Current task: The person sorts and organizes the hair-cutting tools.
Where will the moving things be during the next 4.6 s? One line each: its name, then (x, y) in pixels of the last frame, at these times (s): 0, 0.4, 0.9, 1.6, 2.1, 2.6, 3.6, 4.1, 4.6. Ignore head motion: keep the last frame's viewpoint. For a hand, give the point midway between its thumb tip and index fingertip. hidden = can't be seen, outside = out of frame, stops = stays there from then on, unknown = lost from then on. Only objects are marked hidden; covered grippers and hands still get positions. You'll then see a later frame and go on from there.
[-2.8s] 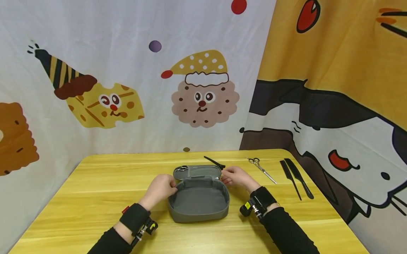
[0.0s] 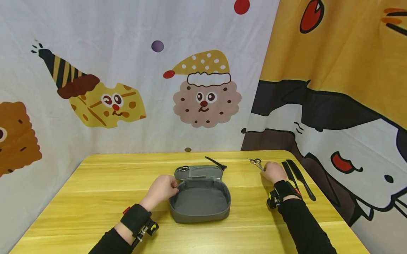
silver hair scissors: (261, 168) (261, 168) (261, 168) (262, 169) (262, 169) (260, 170) (241, 166) (230, 166) (221, 169)
left hand: (177, 191) (177, 191) (176, 191) (176, 191) (177, 191) (177, 191) (177, 191) (178, 185) (180, 170)
right hand: (265, 173) (265, 173) (265, 173) (266, 174) (268, 174) (264, 173) (244, 168) (235, 171) (227, 174)

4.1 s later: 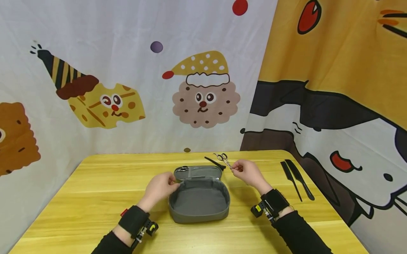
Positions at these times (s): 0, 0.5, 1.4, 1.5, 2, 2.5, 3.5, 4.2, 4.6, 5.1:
silver hair scissors: (230, 166) (221, 169) (208, 177) (207, 177) (205, 180) (203, 182) (203, 183) (201, 181) (196, 181) (190, 180)
left hand: (177, 185) (180, 171) (190, 168) (191, 169) (194, 173) (193, 179) (192, 179) (187, 178) (181, 178) (175, 177)
right hand: (234, 171) (226, 174) (213, 180) (213, 180) (210, 183) (209, 184) (208, 184) (211, 176) (217, 170) (221, 169)

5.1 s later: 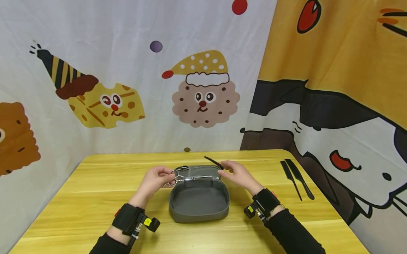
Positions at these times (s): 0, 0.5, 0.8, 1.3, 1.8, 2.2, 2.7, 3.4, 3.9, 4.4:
silver hair scissors: (189, 179) (184, 178) (182, 179) (180, 179) (177, 179) (175, 178) (169, 174) stops
left hand: (175, 177) (170, 176) (168, 176) (165, 177) (163, 177) (161, 177) (154, 175) (149, 174) (150, 173) (155, 172)

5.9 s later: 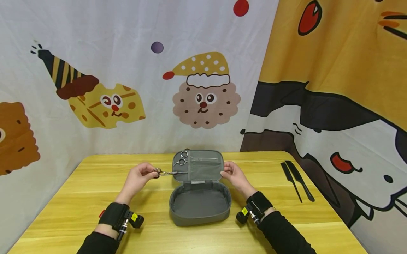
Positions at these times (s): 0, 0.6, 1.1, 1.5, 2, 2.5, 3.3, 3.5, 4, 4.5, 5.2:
silver hair scissors: (172, 173) (179, 173) (185, 173) (186, 172) (193, 173) (195, 174) (197, 176) stops
left hand: (157, 174) (164, 175) (170, 176) (171, 175) (178, 176) (182, 173) (182, 172) (182, 171) (177, 172) (176, 186) (175, 197)

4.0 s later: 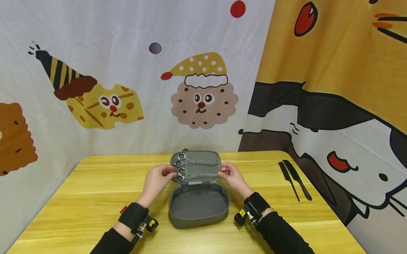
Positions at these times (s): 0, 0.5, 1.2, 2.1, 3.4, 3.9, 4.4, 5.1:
left hand: (176, 172) (174, 186) (174, 197) (174, 195) (177, 192) stops
right hand: (220, 171) (220, 171) (219, 173) (221, 177) (224, 177) (242, 168) (266, 168) (288, 174)

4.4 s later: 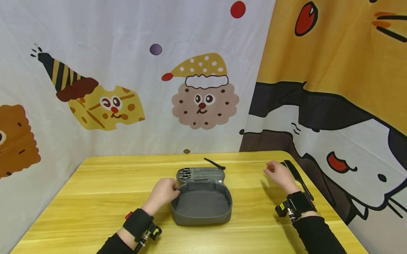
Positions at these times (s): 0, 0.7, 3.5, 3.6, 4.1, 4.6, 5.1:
black tail comb: (284, 164) (284, 164) (280, 176) (278, 175) (268, 171) (262, 166) (256, 158)
right hand: (267, 168) (290, 174) (294, 186) (293, 185) (277, 178) (267, 173) (256, 167)

